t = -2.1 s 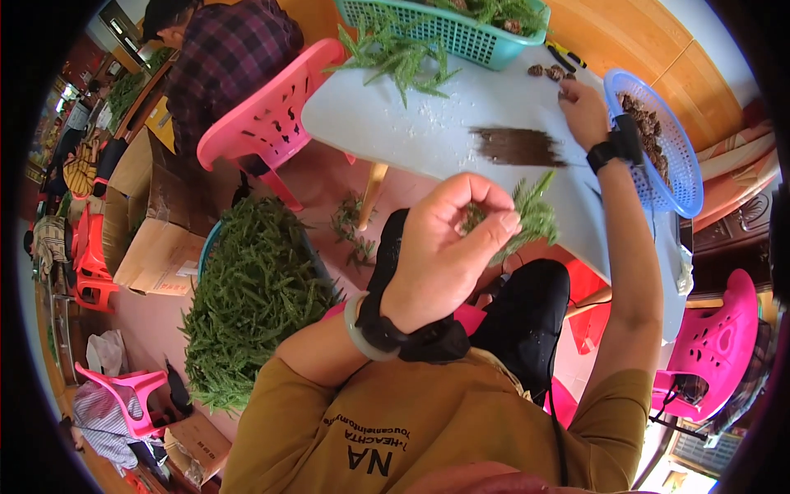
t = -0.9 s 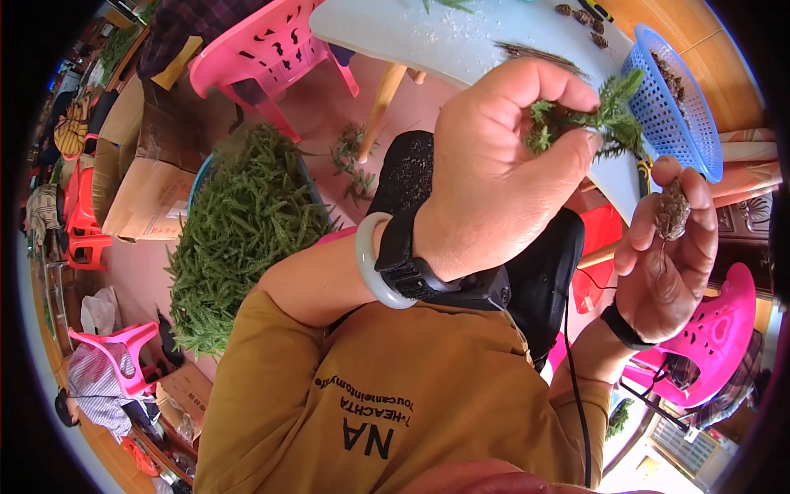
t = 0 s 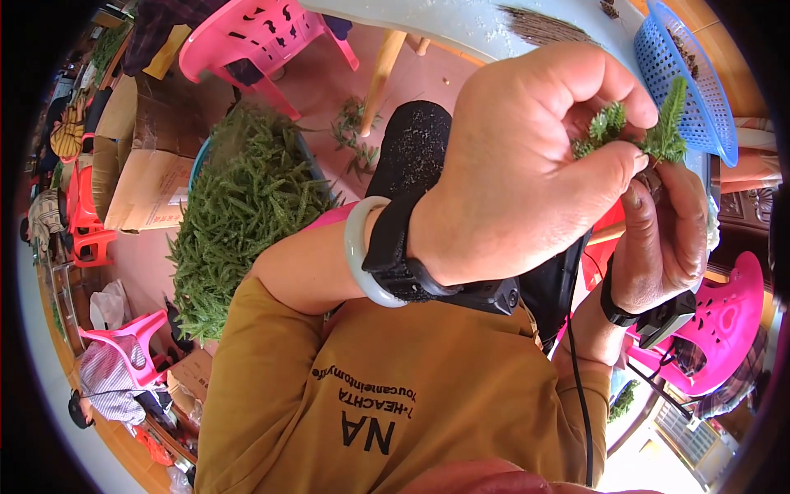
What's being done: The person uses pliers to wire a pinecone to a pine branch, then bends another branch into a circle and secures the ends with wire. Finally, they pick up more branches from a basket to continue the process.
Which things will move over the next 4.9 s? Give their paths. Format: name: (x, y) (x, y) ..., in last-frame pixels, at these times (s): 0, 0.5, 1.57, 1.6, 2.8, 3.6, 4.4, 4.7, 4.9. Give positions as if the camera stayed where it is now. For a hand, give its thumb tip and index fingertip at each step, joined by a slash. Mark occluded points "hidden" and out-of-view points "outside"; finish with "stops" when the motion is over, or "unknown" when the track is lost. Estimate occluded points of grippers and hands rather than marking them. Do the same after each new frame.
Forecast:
green pine branch wreath: (632, 133) (633, 142) (622, 157) (621, 157) (616, 180) (613, 137) (626, 168) (622, 169) (623, 174)
brown pinecone with wire: (649, 183) (644, 191) (636, 182) (636, 182) hidden (627, 181) (632, 198) (634, 196) (632, 203)
yellow and black needle-nose pliers: (659, 141) (659, 141) (659, 141) (659, 141) (659, 141) (659, 141) (659, 141) (668, 163) (711, 181)
left hand: (630, 150)/(636, 118) (625, 150)/(640, 104) (617, 169)/(631, 149) (617, 171)/(628, 148) (604, 174)/(606, 177) (635, 149)/(616, 146) (633, 157)/(630, 142) (642, 154)/(638, 144) (645, 159)/(635, 157)
right hand: (623, 182)/(656, 154) (618, 192)/(645, 167) (609, 188)/(652, 150) (609, 189)/(651, 151) (591, 205)/(647, 160) (654, 160)/(675, 142) (659, 172)/(675, 143) (678, 192)/(689, 160) (698, 213)/(715, 172)

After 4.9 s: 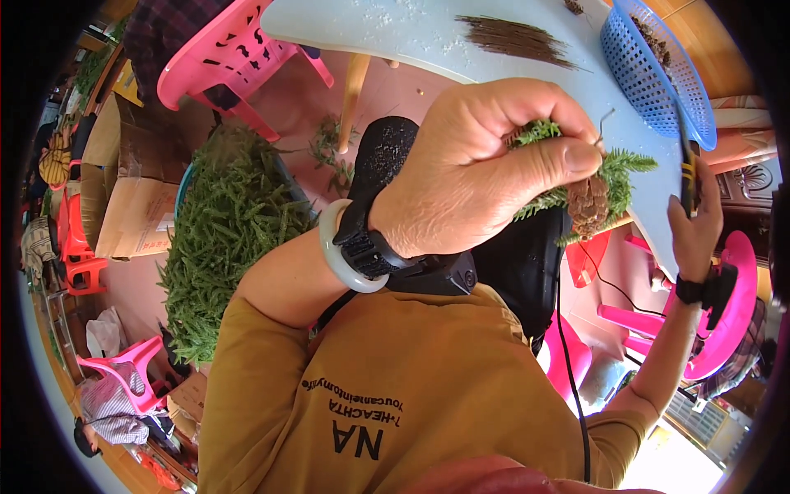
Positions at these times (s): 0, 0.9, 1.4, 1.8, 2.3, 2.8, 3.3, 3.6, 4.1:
green pine branch wreath: (574, 177) (570, 205) (563, 189) (550, 117) (534, 206) (537, 212) (556, 123) (561, 178) (522, 217)
brown pinecone with wire: (586, 205) (585, 240) (582, 227) (581, 208) (577, 176) hidden hidden hidden hidden
yellow and black needle-nose pliers: (688, 167) (659, 232) (652, 226) (635, 215) (638, 230) (638, 233) (634, 227) (634, 223) (628, 228)
left hand: (596, 159)/(587, 157) (604, 205)/(594, 205) (595, 194)/(587, 178) (560, 160)/(552, 149) (599, 171)/(606, 136) (580, 209)/(571, 179) (552, 202)/(553, 196) (579, 198)/(553, 182) (574, 186)/(579, 162)
right hand: (677, 200)/(692, 157) (667, 259)/(659, 188) (647, 255)/(656, 189) (623, 255)/(641, 189) (622, 266)/(637, 195) (618, 262)/(645, 196) (604, 281)/(625, 210) (611, 275)/(629, 204) (604, 266)/(626, 197)

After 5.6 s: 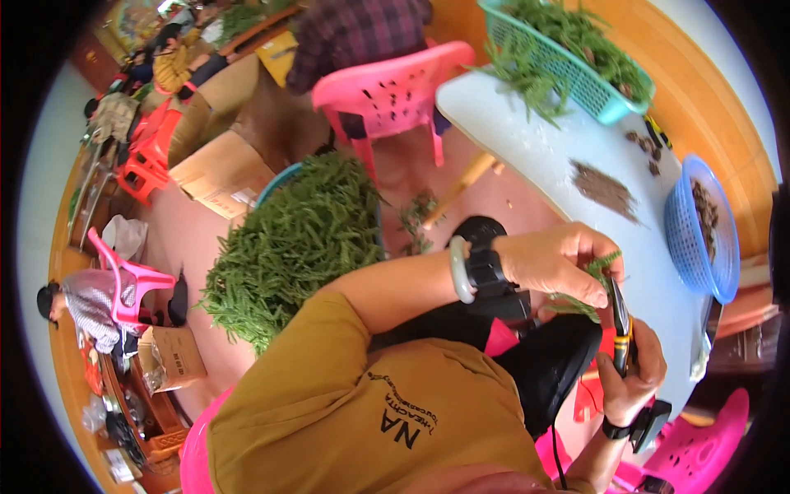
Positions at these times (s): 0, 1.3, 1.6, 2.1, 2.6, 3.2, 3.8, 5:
green pine branch wreath: (583, 287) (612, 255) (614, 265) (599, 300) (611, 275) (597, 323) (584, 331) (582, 306)
brown pinecone with wire: hidden (601, 246) (607, 278) hidden hidden (594, 324) (582, 331) hidden
yellow and black needle-nose pliers: (621, 331) (638, 313) (631, 319) (633, 333) (629, 330) (646, 340) (640, 339) (643, 333)
left hand: (603, 304)/(618, 293) (619, 271)/(617, 254) (614, 280)/(613, 255) (607, 306)/(617, 278) (618, 275)/(616, 263) (622, 313)/(615, 303) (606, 323)/(603, 319) (623, 278)/(630, 279)
right hand: (604, 359)/(630, 323) (609, 342)/(642, 306) (600, 354)/(635, 308) (606, 359)/(639, 318) (602, 360)/(635, 313) (620, 368)/(653, 313) (623, 357)/(649, 308) (616, 364)/(646, 313)

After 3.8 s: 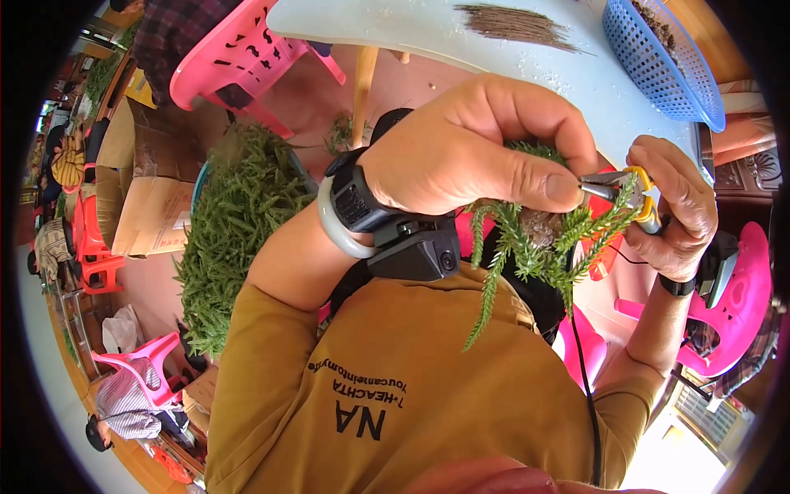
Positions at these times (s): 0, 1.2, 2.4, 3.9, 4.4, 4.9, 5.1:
green pine branch wreath: (543, 222) (526, 182) (540, 163) (509, 234) (519, 197) (529, 152) (511, 179)
brown pinecone with wire: (539, 225) hidden hidden (506, 190) hidden hidden hidden
yellow and black needle-nose pliers: (637, 198) (638, 188) (628, 187) (628, 187) (626, 172) (648, 187) (641, 190)
left hand: (574, 204)/(570, 192) (576, 120)/(591, 118) (565, 131)/(560, 105) (553, 176)/(572, 177) (551, 117)/(551, 109) (574, 91)/(581, 89) (576, 109)/(593, 99)
right hand: (620, 224)/(635, 153) (615, 237)/(633, 159) (608, 234)/(627, 161) (613, 201)/(633, 141) (610, 206)/(633, 145) (624, 236)/(639, 156) (619, 242)/(633, 156)

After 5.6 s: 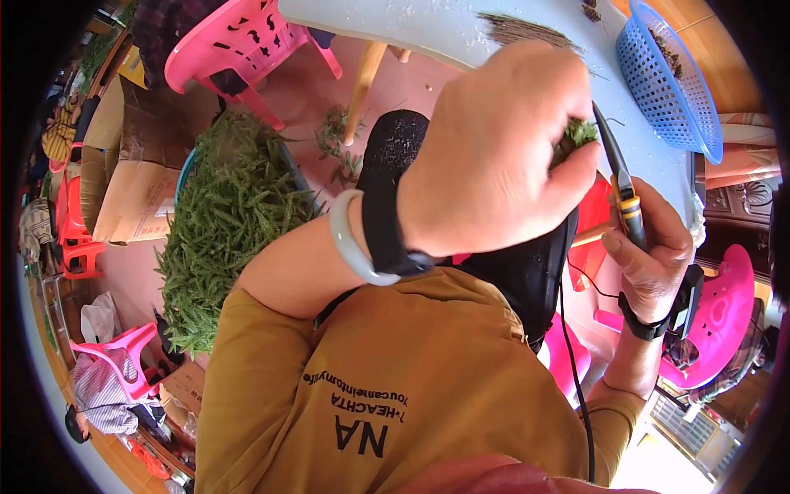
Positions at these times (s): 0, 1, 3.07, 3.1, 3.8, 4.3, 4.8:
green pine branch wreath: (573, 138) (613, 199) (594, 128) (593, 129) hidden hidden hidden
yellow and black needle-nose pliers: (626, 195) (649, 241) (647, 231) (645, 231) (633, 224) stops
left hand: (594, 151)/(580, 112) (608, 180)/(615, 169) (564, 168)/(543, 173) (565, 169)/(543, 174) (569, 188)/(547, 191) (563, 200)/(543, 205) (562, 205)/(546, 203)
right hand: (604, 243)/(627, 178) (615, 287)/(652, 213) (650, 234)/(684, 224) (650, 235)/(684, 224) (625, 229)/(666, 212) (621, 226)/(660, 210) (623, 230)/(656, 211)

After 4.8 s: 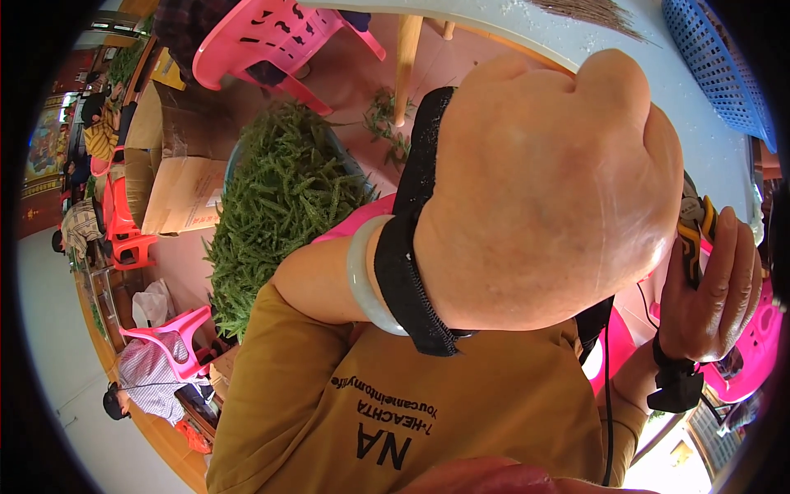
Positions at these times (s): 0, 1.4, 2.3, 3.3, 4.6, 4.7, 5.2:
green pine branch wreath: hidden (639, 143) (651, 165) (637, 146) (619, 127) (620, 129) (624, 143)
yellow and black needle-nose pliers: (694, 219) (689, 224) (696, 234) (683, 226) (670, 219) (673, 222) (679, 228)
left hand: (627, 196)/(607, 194) (653, 155)/(647, 143) (635, 136)/(650, 133) (647, 149)/(646, 138) (634, 139)/(626, 132) unknown
right hand: (690, 225)/(725, 207) (654, 262)/(698, 189) (664, 286)/(714, 199) (648, 263)/(696, 195) (636, 258)/(677, 192) (640, 262)/(681, 191) (652, 269)/(686, 192)

